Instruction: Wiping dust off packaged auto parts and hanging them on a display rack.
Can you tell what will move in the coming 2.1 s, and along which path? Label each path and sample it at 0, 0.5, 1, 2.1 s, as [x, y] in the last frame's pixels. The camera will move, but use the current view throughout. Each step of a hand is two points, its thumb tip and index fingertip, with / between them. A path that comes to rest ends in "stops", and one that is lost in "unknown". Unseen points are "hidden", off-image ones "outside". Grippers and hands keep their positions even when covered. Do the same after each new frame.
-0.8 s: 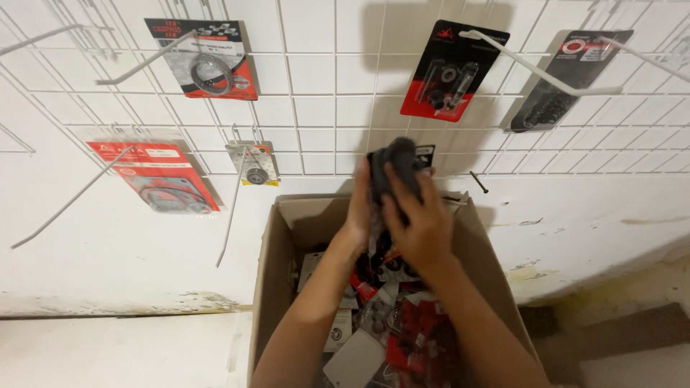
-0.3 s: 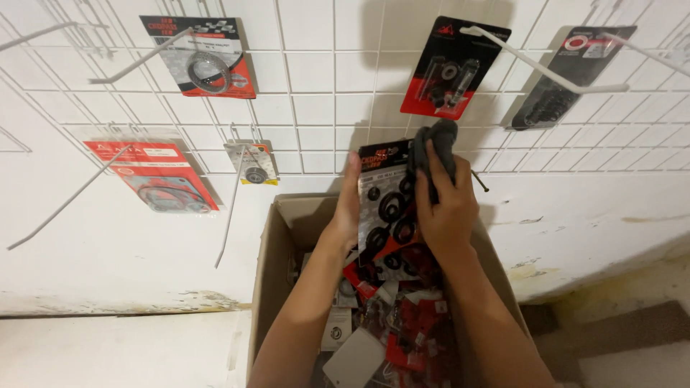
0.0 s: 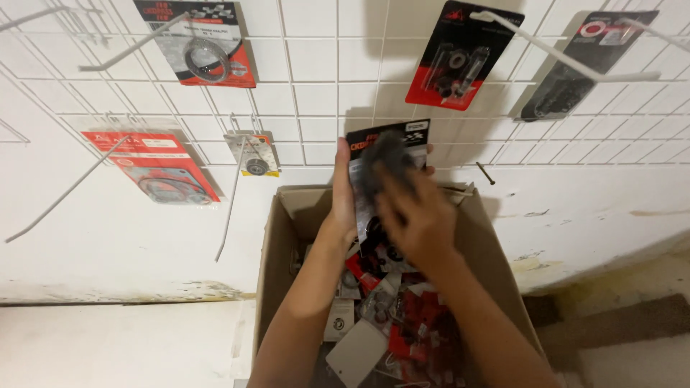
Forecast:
black and orange oil seal kit package: [386, 183] [395, 187] [400, 197] [358, 161]
dark gray cloth: [386, 162] [432, 136] [418, 151] [374, 185]
left hand: [332, 135]/[376, 139] [336, 141]/[380, 141] [356, 146]/[362, 153] [328, 129]/[362, 122]
right hand: [378, 194]/[379, 171] [417, 164]/[422, 135] [401, 183]/[410, 167] [366, 211]/[369, 200]

